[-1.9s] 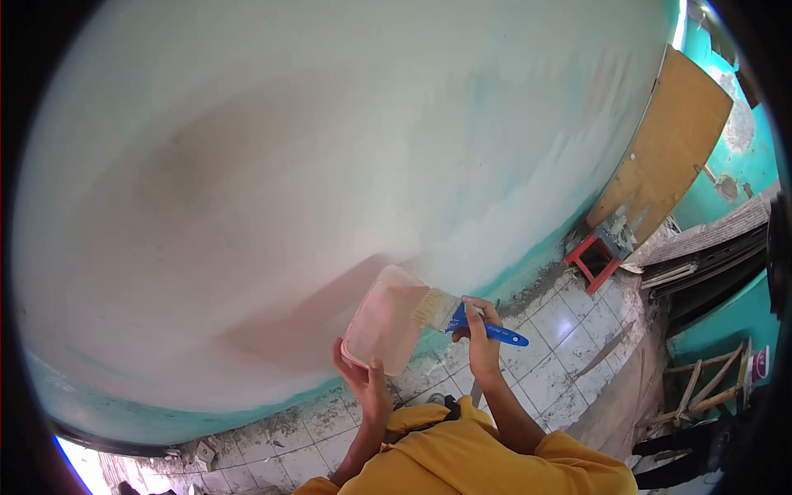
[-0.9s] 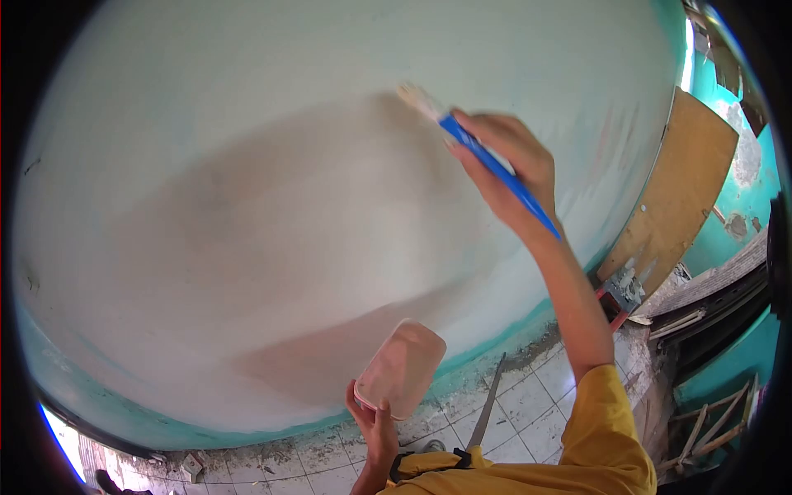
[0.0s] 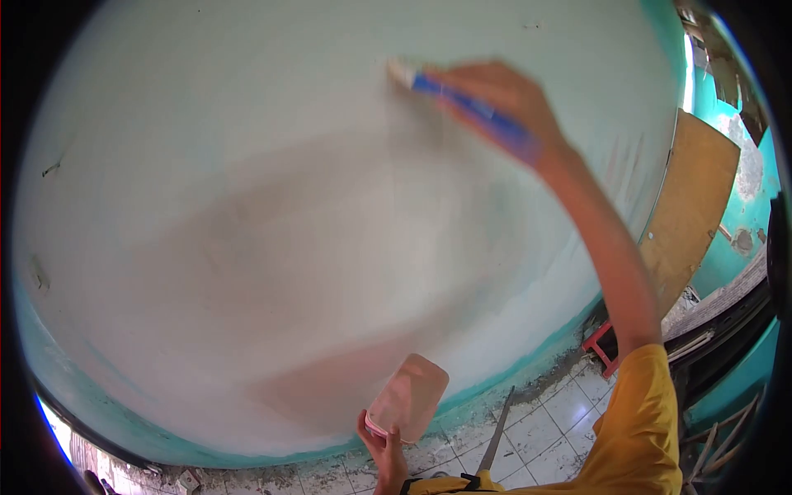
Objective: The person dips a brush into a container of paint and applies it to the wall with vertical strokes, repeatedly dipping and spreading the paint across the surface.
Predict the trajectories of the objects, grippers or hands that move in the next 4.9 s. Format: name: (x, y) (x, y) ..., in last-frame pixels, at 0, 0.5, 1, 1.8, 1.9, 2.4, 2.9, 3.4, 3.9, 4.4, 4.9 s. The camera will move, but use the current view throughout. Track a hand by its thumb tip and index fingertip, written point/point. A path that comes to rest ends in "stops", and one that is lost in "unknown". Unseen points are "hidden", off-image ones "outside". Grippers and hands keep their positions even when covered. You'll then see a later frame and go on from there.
paintbrush with blue handle: (460, 101) (467, 138) (443, 230) (419, 298) (416, 297) (395, 191) (387, 26) (388, 258) (377, 230) outside (366, 195)
pink plastic paint container: (407, 398) (408, 400) (393, 406) (357, 431) (357, 431) (373, 419) (369, 425) (365, 428) stops
left hand: (395, 427)/(363, 411) (392, 426)/(366, 410) (369, 432)/(348, 419) (334, 454)/(321, 439) (338, 456)/(318, 438) (359, 451)/(334, 432) (357, 454)/(331, 438) (351, 455)/(325, 441) (348, 451)/(324, 438) stops
right hand: (447, 103)/(434, 81) (446, 150)/(430, 131) (437, 225)/(418, 207) (414, 298)/(394, 284) (410, 303)/(391, 289) (390, 188)/(369, 171) (358, 37)/(357, 22) (380, 267)/(363, 255) (375, 224)/(353, 206) (327, 5)/outside (350, 215)/(348, 199)

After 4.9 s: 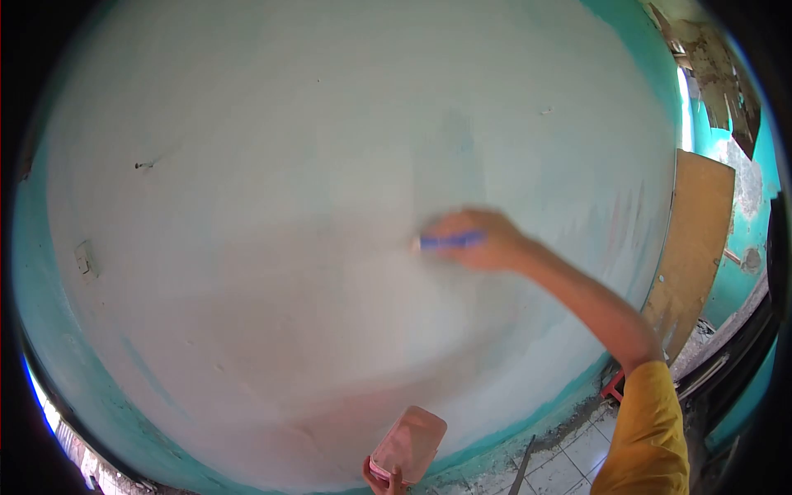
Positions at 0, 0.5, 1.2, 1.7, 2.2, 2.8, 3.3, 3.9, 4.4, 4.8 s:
paintbrush with blue handle: (445, 241) (442, 323) (440, 340) (464, 89) (458, 284) (461, 284) (496, 100) (512, 105) (502, 264) (517, 132)
pink plastic paint container: (408, 447) (404, 454) (387, 462) (385, 457) (395, 452) (415, 443) (424, 442) (442, 443) (441, 447) (446, 438)
left hand: (396, 468)/(370, 457) (390, 477)/(363, 466) (372, 484)/(347, 471) (367, 479)/(346, 469) (378, 475)/(357, 464) (404, 470)/(377, 456) (411, 467)/(382, 461) (431, 468)/(399, 463) (434, 473)/(401, 467) (433, 464)/(405, 456)
right hand: (435, 255)/(430, 244) (439, 323)/(426, 309) (433, 341)/(423, 327) (444, 105)/(442, 92) (446, 294)/(438, 285) (461, 288)/(443, 276) (480, 118)/(474, 102) (493, 120)/(489, 109) (501, 273)/(493, 266) (508, 134)/(499, 119)

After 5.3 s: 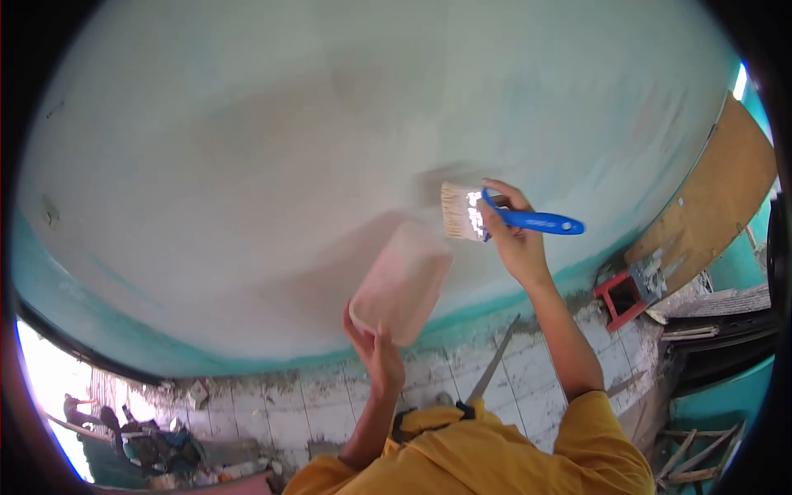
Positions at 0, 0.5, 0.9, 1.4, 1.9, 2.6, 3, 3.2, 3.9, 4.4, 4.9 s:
paintbrush with blue handle: (507, 218) (506, 285) (502, 285) (522, 285) (566, 94) outside (497, 80) (502, 103) (489, 150) (488, 167) (508, 43)
pink plastic paint container: (400, 283) (439, 289) (443, 290) (436, 288) (414, 285) (378, 289) (393, 294) (402, 297) (427, 315) (411, 310) (391, 308)
left hand: (382, 324)/(351, 301) (444, 335)/(382, 307) (454, 340)/(390, 310) (439, 331)/(383, 309) (394, 323)/(362, 300) (356, 322)/(332, 301) unknown
right hand: (482, 208)/(484, 186) (480, 272)/(485, 265) (474, 276)/(484, 269) (506, 271)/(505, 268) (535, 84)/(545, 54) outside (491, 75)/(474, 55) (490, 109)/(468, 95) (491, 150)/(465, 133) (481, 164)/(467, 143) (498, 49)/(488, 25)

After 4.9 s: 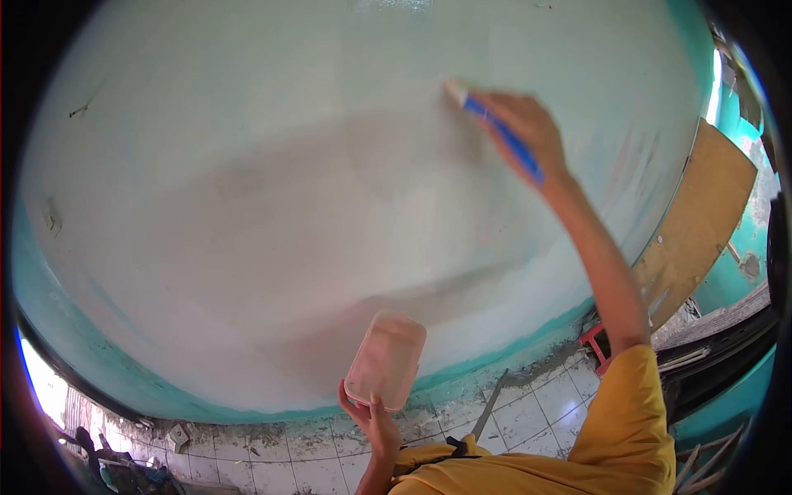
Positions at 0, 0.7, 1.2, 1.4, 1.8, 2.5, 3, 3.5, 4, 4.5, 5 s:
paintbrush with blue handle: (493, 121) (486, 132) (516, 106) (528, 66) (499, 164) (465, 183) (446, 162) outside (420, 111) (395, 256) (401, 230)
pink plastic paint container: (385, 361) (391, 362) (395, 359) (399, 359) (404, 359) (403, 359) (402, 359) (401, 360) (390, 364) (382, 370) (374, 371)
left hand: (373, 395)/(340, 380) (375, 391)/(348, 376) (379, 388)/(351, 372) (382, 387)/(354, 372) (385, 385)/(359, 371) unknown
right hand: (484, 127)/(477, 106) (476, 130)/(467, 110) (495, 105)/(484, 93) (504, 78)/(497, 61) (484, 172)/(468, 156) (455, 187)/(437, 177) (436, 164)/(423, 142) outside (404, 119)/(394, 112) (394, 248)/(373, 236) (403, 223)/(385, 203)

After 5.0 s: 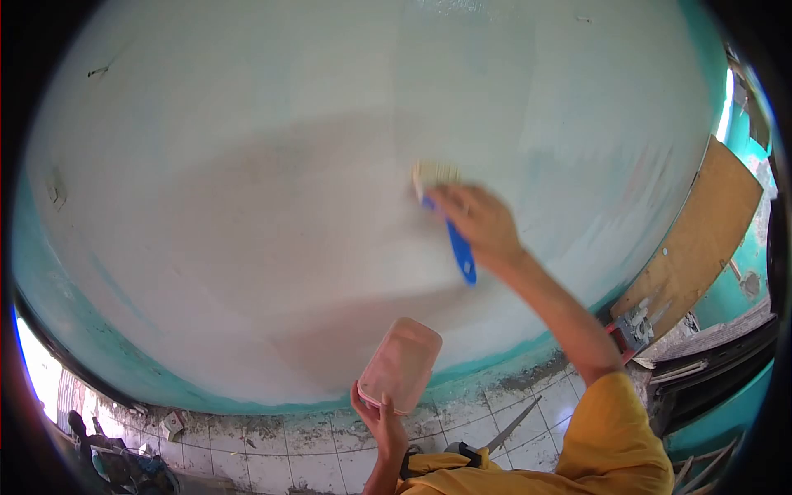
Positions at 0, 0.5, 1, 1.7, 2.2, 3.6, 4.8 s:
paintbrush with blue handle: (447, 222) (493, 322) (502, 355) (563, 284) (550, 181) (547, 188) (560, 197)
pink plastic paint container: (400, 365) (407, 348) (446, 355) (444, 348) (452, 332) (446, 338) (454, 344)
left hand: (385, 395)/(357, 380) (400, 380)/(359, 364) (454, 400)/(399, 372) (432, 383)/(391, 364) (447, 366)/(404, 353) (443, 369)/(401, 361) (445, 372)/(414, 361)
right hand: (447, 214)/(433, 192) (468, 313)/(468, 298) (481, 346)/(485, 340) (558, 268)/(551, 265) (543, 179)/(536, 163) (543, 184)/(531, 171) (552, 200)/(539, 187)

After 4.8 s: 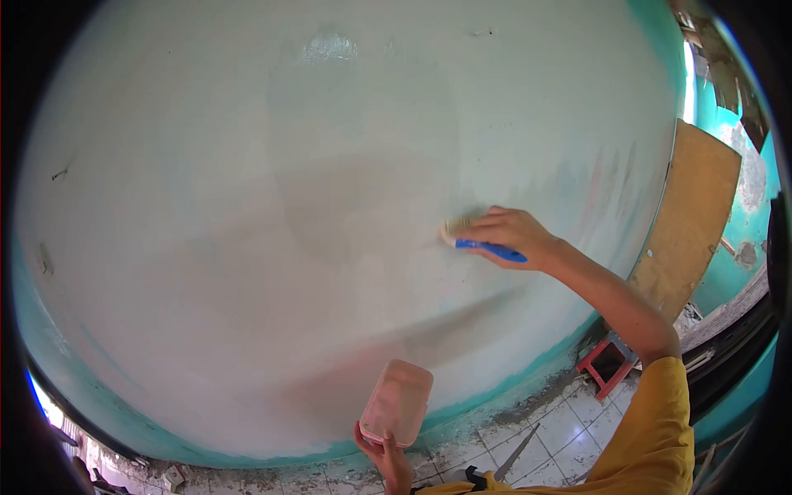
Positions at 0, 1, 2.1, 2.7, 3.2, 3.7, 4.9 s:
paintbrush with blue handle: (483, 245) (472, 12) (436, 44) (407, 49) (403, 206) (391, 208) (454, 384)
pink plastic paint container: (396, 403) (392, 401) (387, 400) (386, 403) (380, 407) (380, 408) (383, 397)
left hand: (385, 432)/(360, 420) (383, 430)/(357, 424) (377, 430)/(354, 424) (378, 432)/(351, 424) (371, 434)/(346, 426) (371, 438)/(342, 428) (385, 432)/(338, 419)
right hand: (475, 249)/(456, 239) (453, 26)/(445, 10) (419, 55)/(414, 44) (380, 62)/(378, 52) (393, 221)/(380, 209) (386, 212)/(367, 191) (432, 378)/(431, 365)

